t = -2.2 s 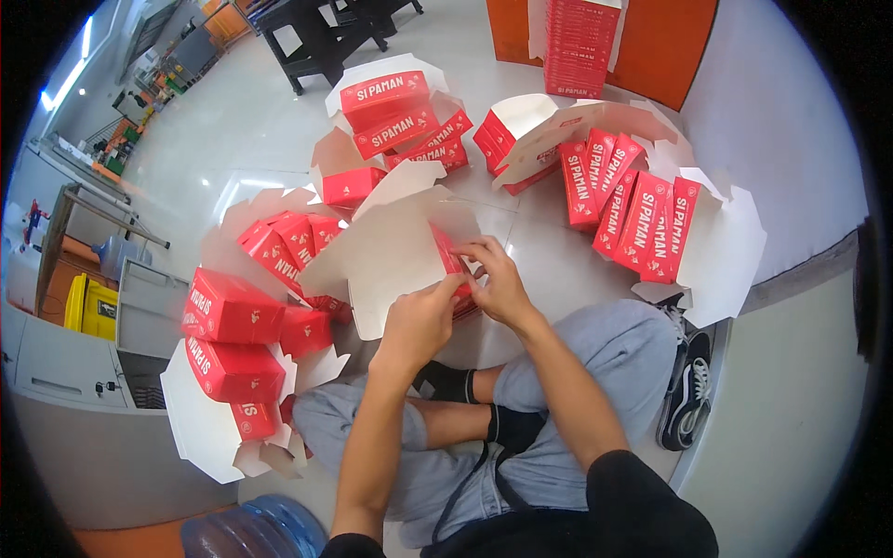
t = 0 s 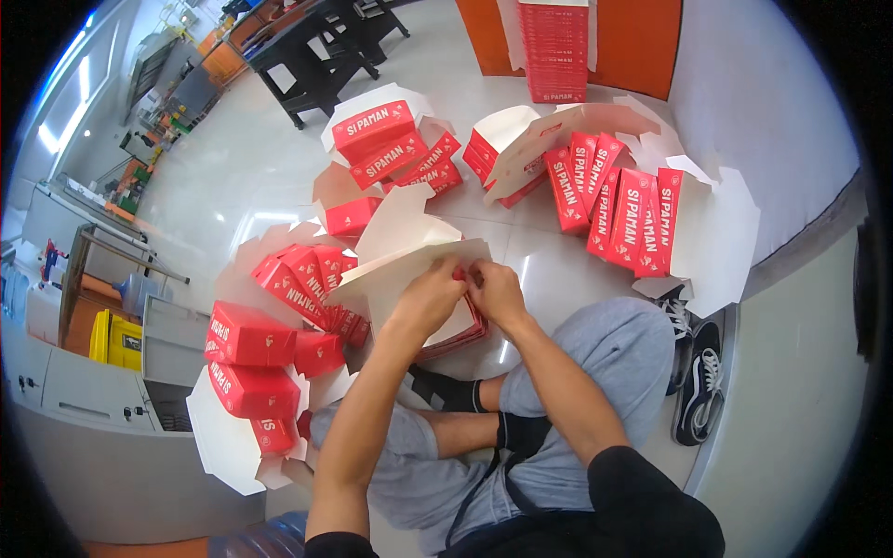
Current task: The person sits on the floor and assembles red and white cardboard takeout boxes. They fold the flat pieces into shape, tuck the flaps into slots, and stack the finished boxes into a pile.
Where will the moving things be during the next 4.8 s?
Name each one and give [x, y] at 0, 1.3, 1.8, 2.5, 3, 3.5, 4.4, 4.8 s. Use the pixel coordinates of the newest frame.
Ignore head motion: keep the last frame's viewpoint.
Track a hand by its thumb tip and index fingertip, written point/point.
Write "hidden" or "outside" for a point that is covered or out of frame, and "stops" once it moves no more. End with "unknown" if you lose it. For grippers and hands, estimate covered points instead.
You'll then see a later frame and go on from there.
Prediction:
stack of nested red and white takeout boxes: [419, 296] [428, 298] [430, 299] [440, 336] [430, 342] [423, 338] [456, 315] [451, 328]
red and white takeout box: [695, 230] [695, 230] [706, 157] [426, 272] [413, 295] [407, 293] [409, 292] [394, 299]
left hand: [455, 294]/[460, 291] [379, 324]/[363, 308] [386, 314]/[375, 296] [388, 313]/[385, 292] [370, 318]/[363, 307] [471, 321]/[475, 284] [455, 331]/[460, 319] [455, 287]/[439, 283]
right hand: [465, 276]/[470, 272] [594, 206]/[621, 194] [671, 184]/[672, 164] [453, 331]/[426, 325] [459, 278]/[457, 257] [470, 287]/[461, 263] [468, 302]/[465, 282] [451, 307]/[457, 283]

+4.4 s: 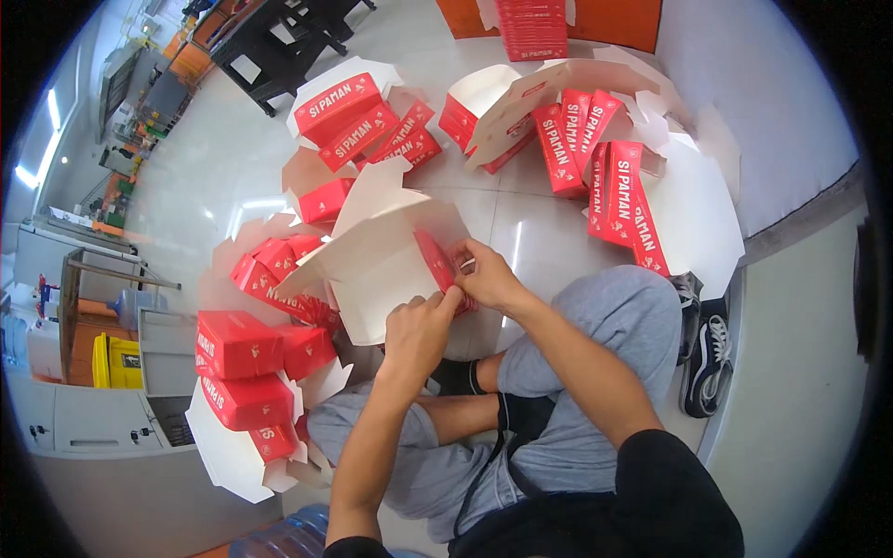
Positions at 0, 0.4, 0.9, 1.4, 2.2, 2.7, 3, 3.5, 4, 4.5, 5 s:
stack of nested red and white takeout boxes: [444, 296] [439, 311] [445, 326] [440, 322] [433, 327] [434, 324] [365, 320] [365, 320] [429, 313] [445, 300] [455, 302]
red and white takeout box: [391, 276] [374, 287] [372, 293] [386, 291] [410, 284] [416, 278] hidden hidden hidden hidden hidden
red and white takeout box: [677, 223] [677, 223] [677, 223] [677, 223] [677, 223] [707, 188] [422, 266] [403, 261] [382, 272] stops
left hand: [443, 314]/[447, 301] [437, 268]/[421, 264] [437, 276]/[419, 279] [334, 270]/[330, 277] [354, 291]/[358, 298] [350, 296]/[351, 292] [325, 312]/[344, 290] [354, 289]/[360, 287] [418, 304]/[399, 262] [423, 301]/[436, 252] [431, 311]/[444, 284]
right hand: [456, 279]/[451, 258] [438, 288]/[442, 260] [437, 277]/[443, 273] [434, 273]/[438, 271] [504, 225]/[517, 216] [687, 185]/[693, 160] [497, 365]/[459, 353] [443, 300]/[414, 274] [463, 294]/[431, 243] [453, 259]/[442, 229] [453, 268]/[451, 242]

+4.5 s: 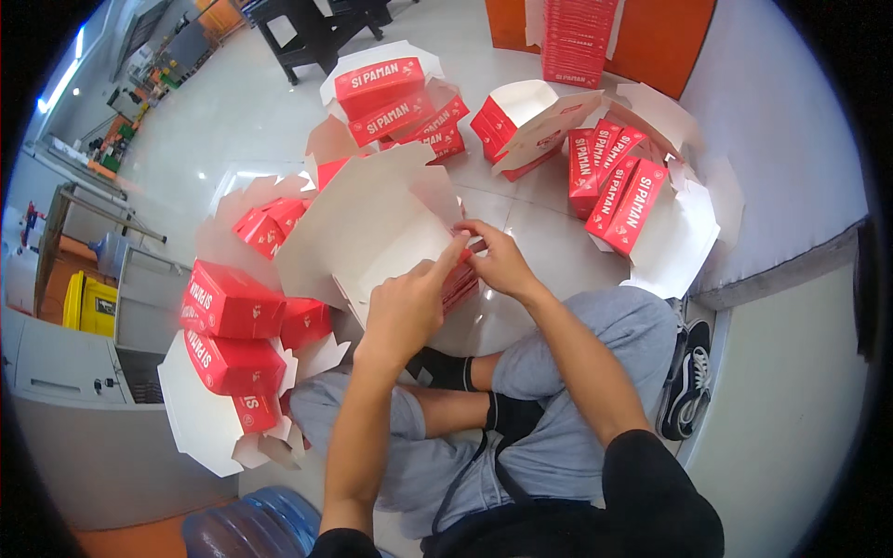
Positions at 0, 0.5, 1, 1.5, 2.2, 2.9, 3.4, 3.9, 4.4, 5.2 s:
stack of nested red and white takeout boxes: [458, 290] [465, 294] [470, 296] [468, 298] [460, 299] [456, 285] [453, 303] [451, 298] [441, 299] [443, 276]
red and white takeout box: [393, 251] [402, 253] [409, 253] [406, 258] [407, 252] [405, 256] [393, 257] [373, 253] [373, 253] [387, 263]
left hand: [437, 287]/[460, 241] [442, 299]/[459, 274] [445, 313]/[461, 288] [445, 312]/[457, 296] [433, 308]/[446, 295] [437, 313]/[447, 304] [454, 253]/[426, 237] [434, 243]/[416, 243] [429, 244]/[418, 234] [428, 306]/[425, 283]
right hand: [465, 254]/[459, 223] [463, 263]/[464, 238] [465, 270]/[467, 255] [464, 279]/[469, 263] [454, 286]/[461, 265] [447, 285]/[461, 273] [445, 275]/[452, 259] [446, 261]/[450, 244] [443, 264]/[439, 244] [450, 308]/[446, 298]

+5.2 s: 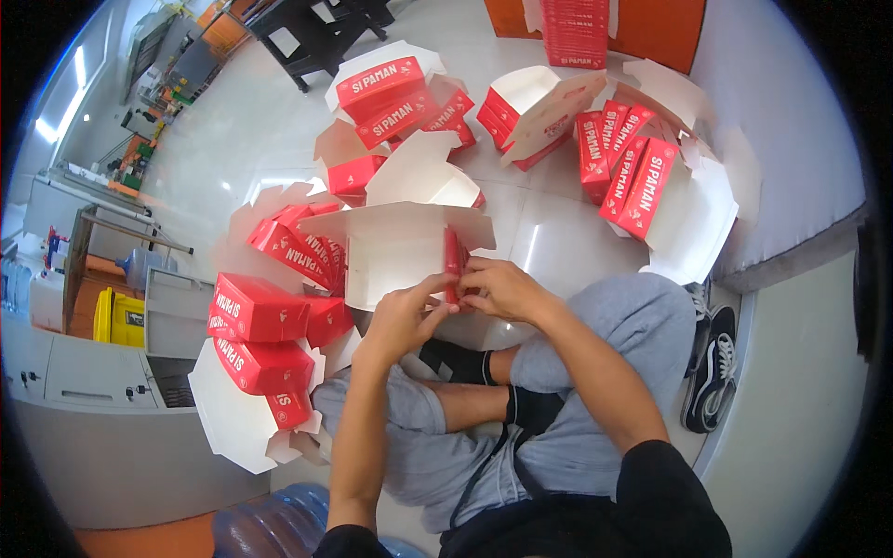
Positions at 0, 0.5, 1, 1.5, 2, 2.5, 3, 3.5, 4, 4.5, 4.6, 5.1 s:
stack of nested red and white takeout boxes: [458, 272] [448, 314] [456, 309] [452, 304] [427, 314] [427, 314] [427, 314] [427, 314] [432, 320] [438, 314] [427, 312] [429, 305]
red and white takeout box: [402, 262] [433, 266] [434, 264] [438, 255] hidden hidden hidden hidden hidden hidden hidden hidden
red and white takeout box: [664, 198] [664, 198] [664, 198] [663, 187] [437, 297] [437, 246] [416, 224] [420, 249] [415, 262] [429, 254] [417, 241] [423, 232]
left hand: [444, 302]/[441, 280] [382, 273]/[372, 259] [383, 274]/[374, 259] [384, 273]/[376, 261] [374, 290]/[369, 269] [380, 257]/[379, 266] [364, 240]/[363, 257] [374, 267]/[372, 275] [361, 275]/[358, 277] [377, 263]/[378, 255] [370, 256]/[371, 254] [371, 240]/[371, 252]
right hand: [468, 303]/[464, 293] [481, 244]/[496, 245] [490, 246]/[498, 244] [649, 178]/[669, 170] [478, 359]/[446, 340] [468, 282]/[454, 229] [475, 267]/[485, 203] [481, 289]/[485, 229] [481, 297]/[481, 240] [478, 282]/[487, 230] [473, 283]/[484, 230] [477, 275]/[490, 222]

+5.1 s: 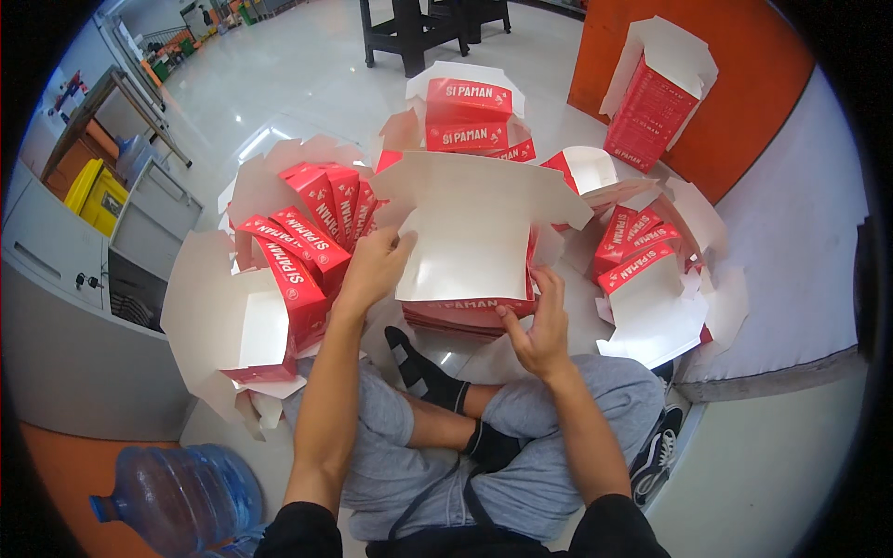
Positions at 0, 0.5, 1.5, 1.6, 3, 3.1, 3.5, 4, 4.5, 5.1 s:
stack of nested red and white takeout boxes: [458, 321] [452, 320] [455, 317] [455, 317] [482, 313] [484, 317] [478, 335] [473, 337] [469, 334] [432, 329]
red and white takeout box: [466, 251] [452, 256] [459, 257] [459, 258] [440, 260] [439, 269] [421, 280] [410, 288] [442, 293] [435, 292]
left hand: [410, 237]/[399, 247] [397, 228]/[395, 217] [397, 249]/[399, 222] [397, 249]/[399, 221] [459, 324]/[473, 308] [454, 337]/[471, 317] [494, 294]/[476, 281] [481, 304]/[465, 303] [425, 270]/[408, 258] [372, 271]/[369, 265]
right hand: [499, 310]/[530, 269] [506, 320]/[514, 277] [495, 314]/[517, 274] [495, 314]/[517, 274] [481, 305]/[494, 275] [483, 312]/[498, 282] [485, 315]/[495, 297] [484, 300]/[489, 300] [486, 300]/[493, 311] [487, 308]/[492, 318]

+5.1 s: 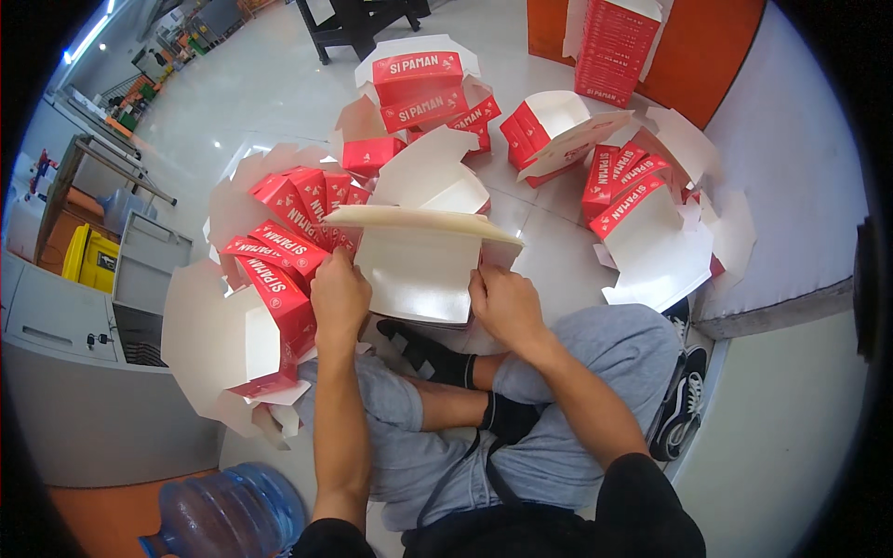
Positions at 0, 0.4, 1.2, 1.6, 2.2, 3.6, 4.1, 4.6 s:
stack of nested red and white takeout boxes: [421, 310] [440, 305] [376, 240] [446, 316] [442, 320] [445, 321] [449, 313] [418, 308]
red and white takeout box: [419, 272] [438, 265] hidden hidden hidden hidden hidden hidden
red and white takeout box: [645, 229] [645, 229] [456, 263] [443, 240] [443, 256] [439, 251] [432, 240] [426, 242]
left hand: [353, 265]/[350, 260] [378, 274]/[373, 282] [387, 254]/[384, 258] [381, 259]/[382, 256] [385, 262]/[378, 270] [381, 262]/[376, 266] [375, 259]/[371, 250] [506, 291]/[516, 244]
right hand: [474, 277]/[483, 286] [518, 244]/[526, 248] [549, 358]/[510, 333] [492, 299]/[449, 288] [482, 302]/[486, 236] [514, 287]/[523, 274] [507, 282]/[504, 264] [502, 281]/[507, 211]

